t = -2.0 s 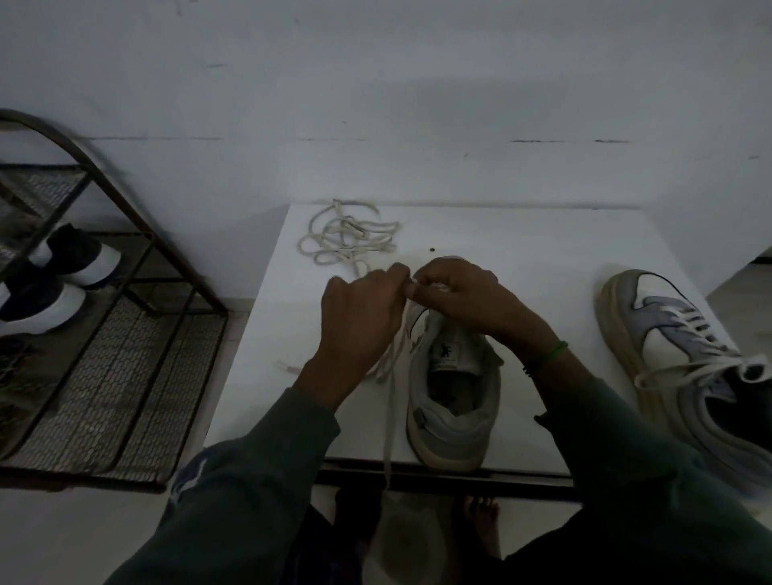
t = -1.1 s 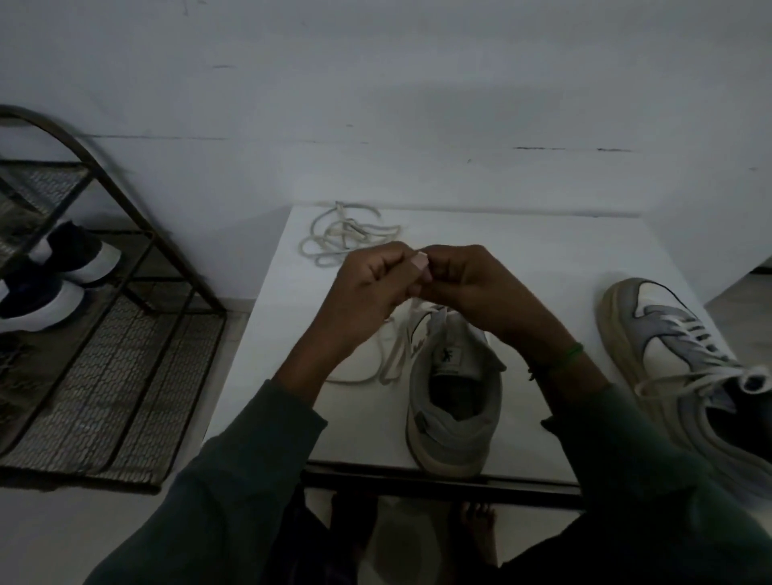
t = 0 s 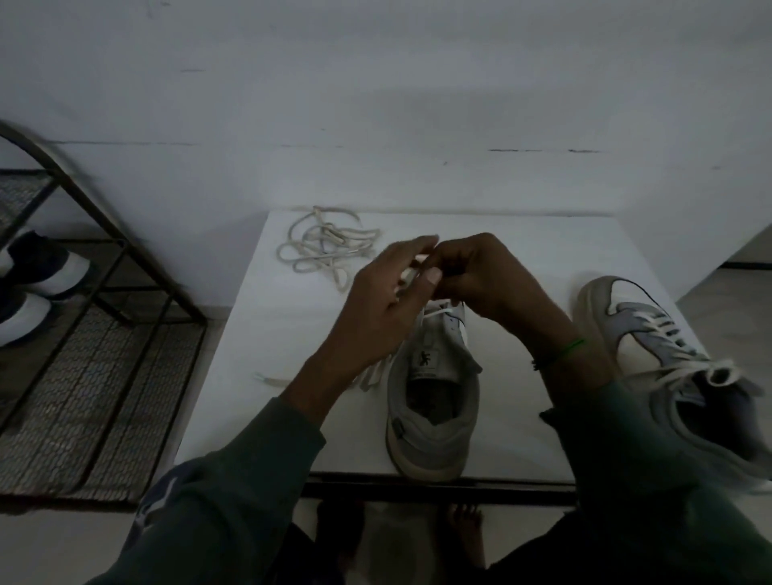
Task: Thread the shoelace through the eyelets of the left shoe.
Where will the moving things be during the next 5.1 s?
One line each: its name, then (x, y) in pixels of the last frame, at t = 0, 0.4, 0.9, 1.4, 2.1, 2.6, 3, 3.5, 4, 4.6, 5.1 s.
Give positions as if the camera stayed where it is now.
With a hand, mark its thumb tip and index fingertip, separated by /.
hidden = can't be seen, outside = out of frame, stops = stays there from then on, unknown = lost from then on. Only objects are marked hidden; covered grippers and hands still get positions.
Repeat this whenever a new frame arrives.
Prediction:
off-white flat shoelace: (421, 306) (416, 306) (428, 306) (431, 311) (424, 307) (427, 308) (435, 311) (439, 312) (407, 314) (410, 310) (393, 315)
left hand: (429, 269)/(433, 238) (406, 285)/(410, 299) (423, 312)/(433, 293) (427, 316)/(425, 301) (431, 311)/(433, 302) (426, 320)/(431, 294) (421, 323)/(427, 296) (418, 319)/(415, 281) (397, 336)/(380, 351) (396, 304)/(364, 314) (384, 336)/(391, 342)
right hand: (421, 286)/(420, 282) (441, 291)/(454, 297) (448, 312)/(463, 327) (453, 317)/(449, 331) (443, 320)/(439, 324) (444, 316)/(441, 322) (540, 238)/(543, 233) (581, 239)/(592, 244) (439, 314)/(449, 322) (509, 278)/(493, 268) (411, 312)/(401, 300)

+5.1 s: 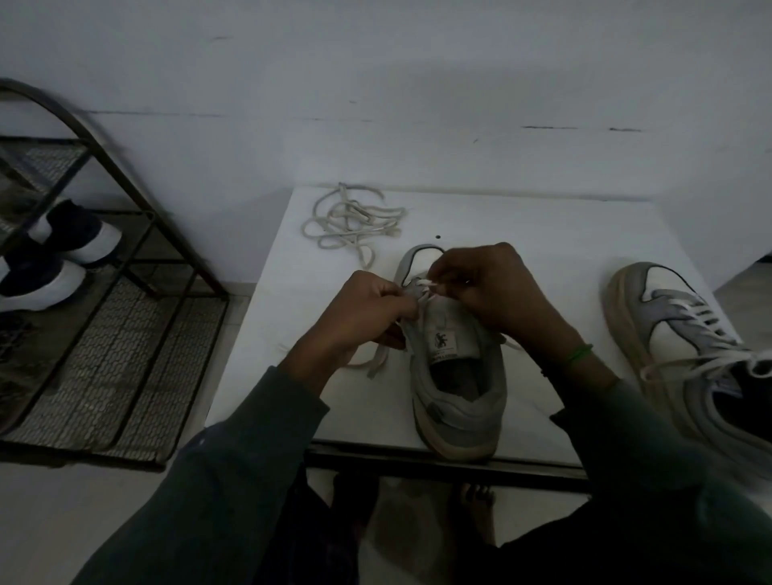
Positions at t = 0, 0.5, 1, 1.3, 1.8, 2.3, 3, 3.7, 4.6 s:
off-white flat shoelace: (421, 292) (425, 296) (407, 290) (404, 297) (400, 299) (402, 305) (408, 312) (419, 285) (396, 276)
left hand: (412, 312)/(418, 319) (417, 311)/(420, 316) (347, 249)/(363, 249) (405, 270)/(402, 269) (277, 234)/(281, 245) (403, 282)/(399, 299) (398, 330)/(395, 338) (396, 219)/(421, 265) (326, 234)/(327, 244)
right hand: (439, 289)/(430, 277) (441, 297)/(436, 291) (437, 305)/(423, 294) (430, 312)/(425, 296) (430, 308)/(428, 297) (437, 307)/(425, 295) (434, 311)/(421, 301) (433, 214)/(434, 248) (498, 228)/(480, 222)

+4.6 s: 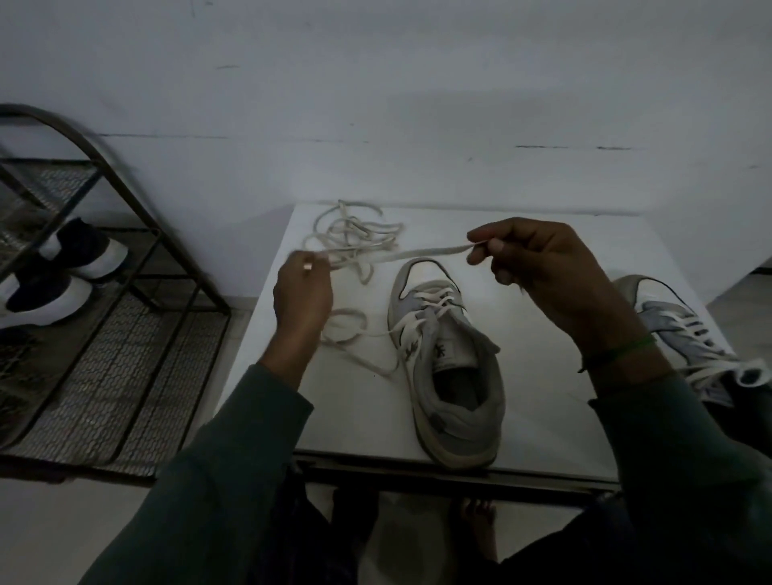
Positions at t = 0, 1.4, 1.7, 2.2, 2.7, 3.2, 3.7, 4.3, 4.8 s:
off-white flat shoelace: (392, 289) (445, 303) (448, 301) (448, 297) (453, 302) (451, 304) (453, 302) (426, 309) (420, 307)
left hand: (325, 250)/(327, 260) (457, 314)/(455, 322) (452, 318)/(446, 331) (457, 303)/(451, 311) (458, 311)/(448, 312) (454, 314)/(431, 287) (448, 312)/(422, 294) (405, 315)/(415, 331) (410, 307)/(415, 325)
right hand: (489, 243)/(471, 238) (469, 312)/(474, 327) (481, 325)/(470, 327) (464, 297)/(469, 316) (470, 312)/(486, 335) (503, 284)/(513, 264) (514, 277)/(518, 284) (438, 309)/(428, 293) (433, 310)/(432, 291)

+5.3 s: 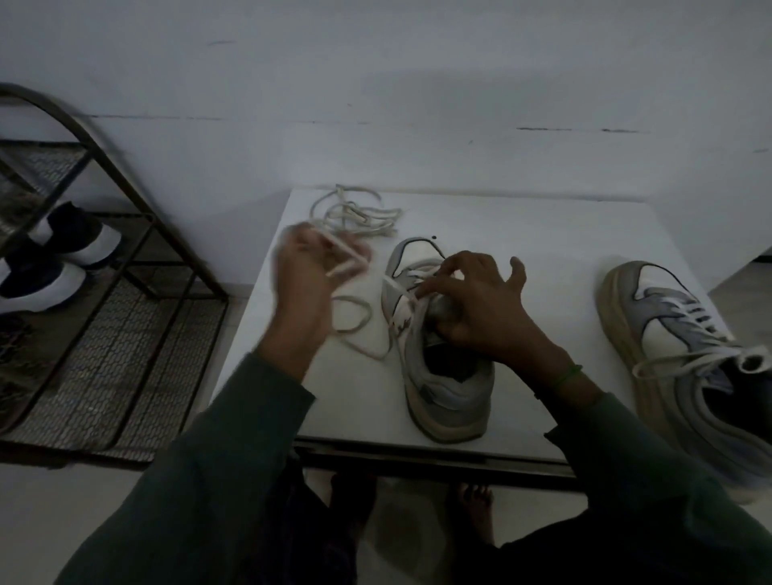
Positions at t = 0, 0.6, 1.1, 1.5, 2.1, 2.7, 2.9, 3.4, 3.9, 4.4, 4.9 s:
off-white flat shoelace: (392, 287) (395, 284) (403, 301) (398, 310) (401, 302) (415, 280) (419, 276) (397, 273) (395, 287) (419, 286) (424, 282)
left hand: (317, 240)/(331, 240) (318, 230)/(309, 232) (402, 292)/(404, 303) (382, 307)/(383, 319) (382, 306)/(379, 310) (407, 259)/(400, 262) (412, 253)/(410, 285) (353, 230)/(354, 231) (408, 244)/(423, 255) (324, 227)/(328, 211) (426, 255)/(421, 266)
right hand: (431, 322)/(417, 289) (434, 313)/(423, 288) (436, 310)/(425, 286) (431, 309)/(419, 290) (432, 313)/(417, 294) (418, 271)/(408, 257) (423, 249)/(412, 239) (413, 271)/(399, 254) (404, 278)/(389, 271) (487, 233)/(470, 223) (464, 257)/(457, 251)

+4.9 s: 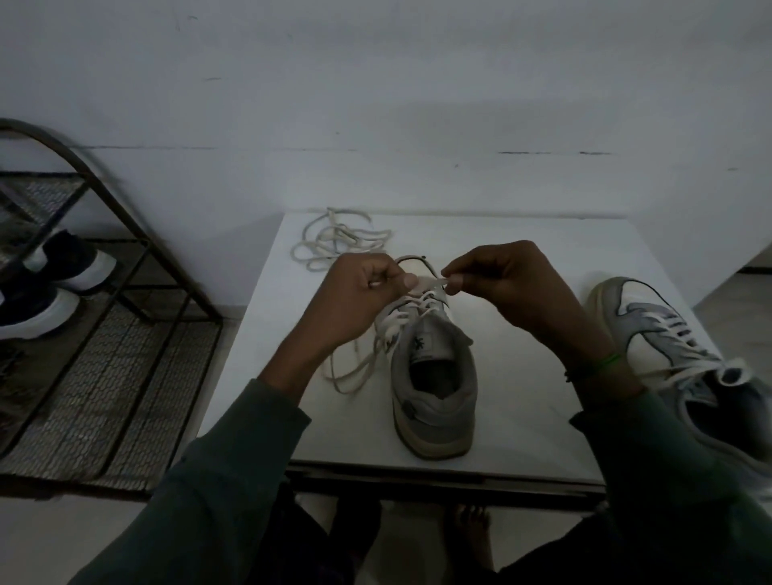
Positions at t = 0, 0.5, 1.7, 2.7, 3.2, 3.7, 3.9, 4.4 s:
grey and white sneaker: (432, 357) (432, 357) (427, 348) (428, 343) (422, 346) stops
off-white flat shoelace: (410, 303) (422, 297) (427, 288) (440, 293) (429, 296) (428, 294) (445, 290) (415, 295)
left hand: (411, 277)/(407, 287) (412, 285)/(410, 301) (435, 298)/(429, 296) (409, 316)/(398, 287) (413, 307)/(393, 316) (495, 319)/(489, 353) (432, 287)/(445, 316) (403, 256)/(416, 308)
right hand: (448, 278)/(441, 272) (435, 311)/(452, 299) (446, 304)/(448, 319) (568, 254)/(574, 259) (480, 273)/(475, 291) (493, 212)/(483, 219) (531, 234)/(520, 245) (410, 298)/(402, 277)

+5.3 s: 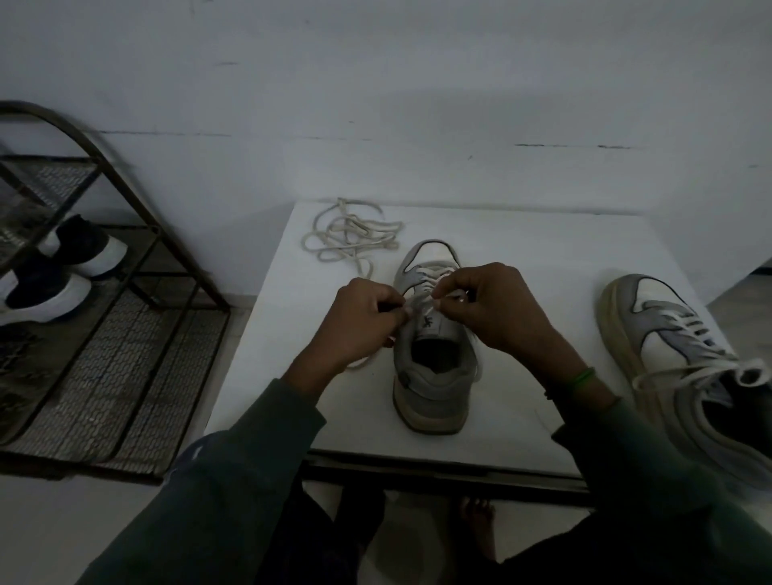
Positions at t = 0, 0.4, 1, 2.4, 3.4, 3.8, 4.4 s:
off-white flat shoelace: (427, 289) (419, 290) (414, 288) (381, 295) (386, 294) (421, 275) (450, 275)
left hand: (406, 308)/(408, 312) (404, 309)/(408, 315) (405, 302)/(413, 309) (331, 260)/(334, 265) (375, 235)/(391, 249) (411, 227)/(426, 251) (473, 270)/(467, 256)
right hand: (437, 298)/(432, 293) (425, 291)/(426, 292) (430, 319)/(436, 315) (421, 317)/(422, 294) (400, 289)/(380, 294) (439, 260)/(426, 264) (459, 280)/(461, 278)

